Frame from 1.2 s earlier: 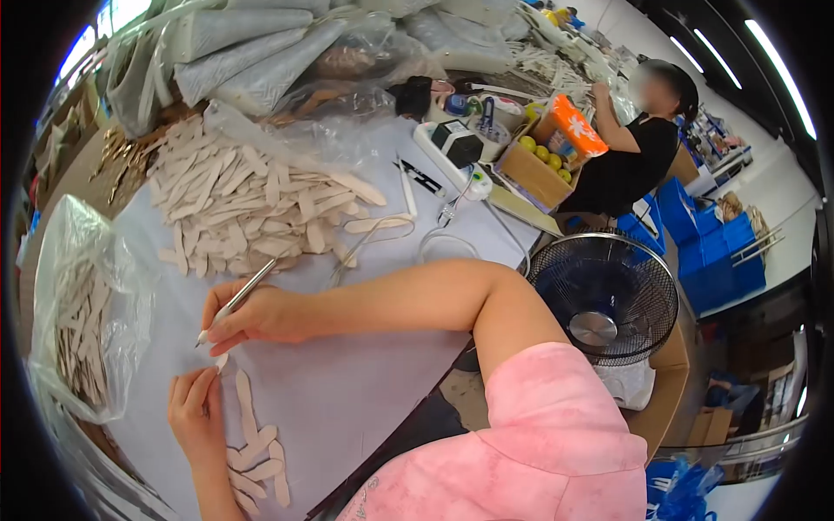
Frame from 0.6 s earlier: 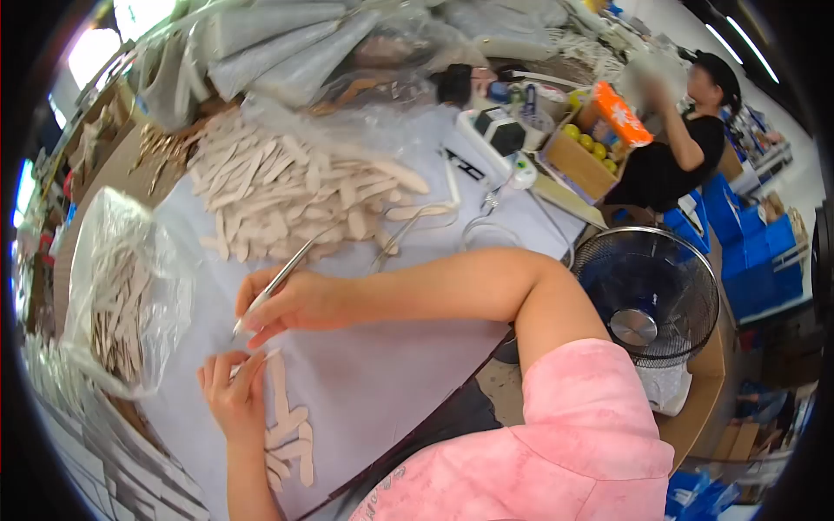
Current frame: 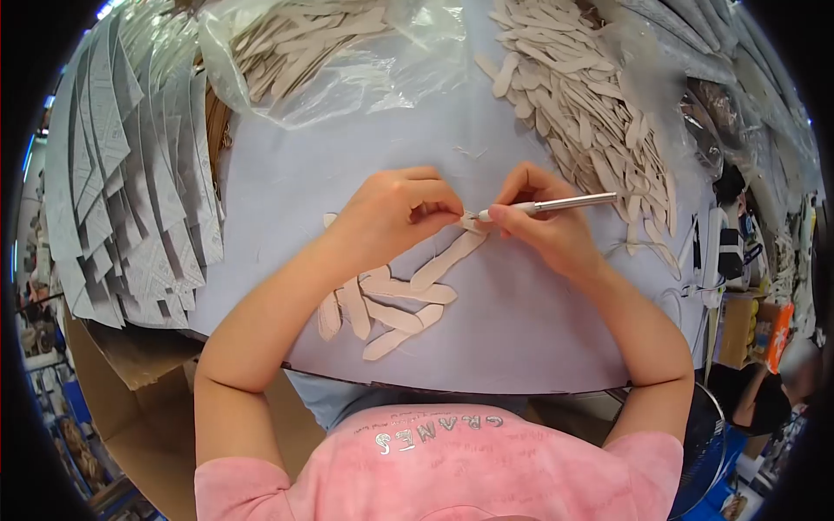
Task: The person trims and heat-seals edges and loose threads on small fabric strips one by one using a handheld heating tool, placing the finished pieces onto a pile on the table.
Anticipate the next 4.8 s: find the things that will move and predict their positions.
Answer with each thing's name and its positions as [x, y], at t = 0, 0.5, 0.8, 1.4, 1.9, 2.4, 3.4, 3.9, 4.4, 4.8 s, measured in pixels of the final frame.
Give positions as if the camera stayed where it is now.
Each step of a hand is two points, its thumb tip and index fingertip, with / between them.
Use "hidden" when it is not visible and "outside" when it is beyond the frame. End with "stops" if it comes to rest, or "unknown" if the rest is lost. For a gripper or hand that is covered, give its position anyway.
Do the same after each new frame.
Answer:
silver pen-shaped heating tool: [547, 206] [534, 218] [541, 213] [539, 208] [566, 180] [543, 198] [540, 201] [543, 195] [568, 179] [542, 199]
beige fabric strip: [472, 224] [466, 220] [461, 218] [460, 217] [457, 204] [461, 210] [469, 211] [468, 201] [472, 186] [476, 175]
beige fabric strip: [448, 259] [448, 259] [448, 259] [448, 259] [448, 259] [448, 259] [448, 259] [448, 259] [477, 216] [461, 218]
left hand: [450, 221]/[453, 215] [452, 216]/[456, 207] [451, 208]/[451, 202] [451, 203]/[452, 196] [451, 207]/[452, 198] [457, 191]/[453, 190] [447, 216]/[444, 205] [442, 196]/[433, 176] [452, 234]/[464, 215] [434, 226]/[445, 207]
right hand: [492, 209]/[507, 209] [479, 224]/[492, 220] [482, 217]/[495, 215] [484, 208]/[494, 208] [520, 171]/[524, 174] [489, 198]/[498, 199] [482, 211]/[493, 209] [487, 199]/[496, 199] [530, 170]/[532, 174] [486, 211]/[495, 211]

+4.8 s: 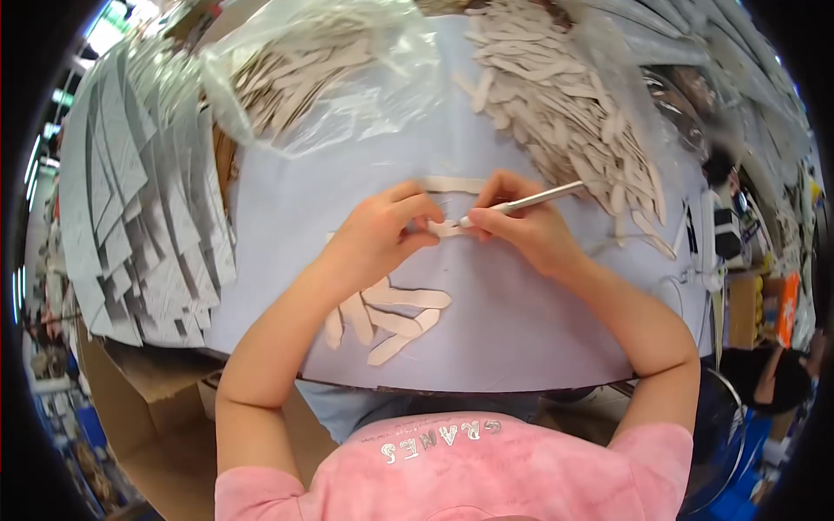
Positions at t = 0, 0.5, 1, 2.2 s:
left hand: [428, 238]/[437, 220] [442, 228]/[440, 222] [445, 213]/[438, 213] [440, 244]/[433, 228]
right hand: [473, 219]/[482, 219] [473, 228]/[486, 225] [478, 221]/[491, 220] [486, 209]/[496, 212]

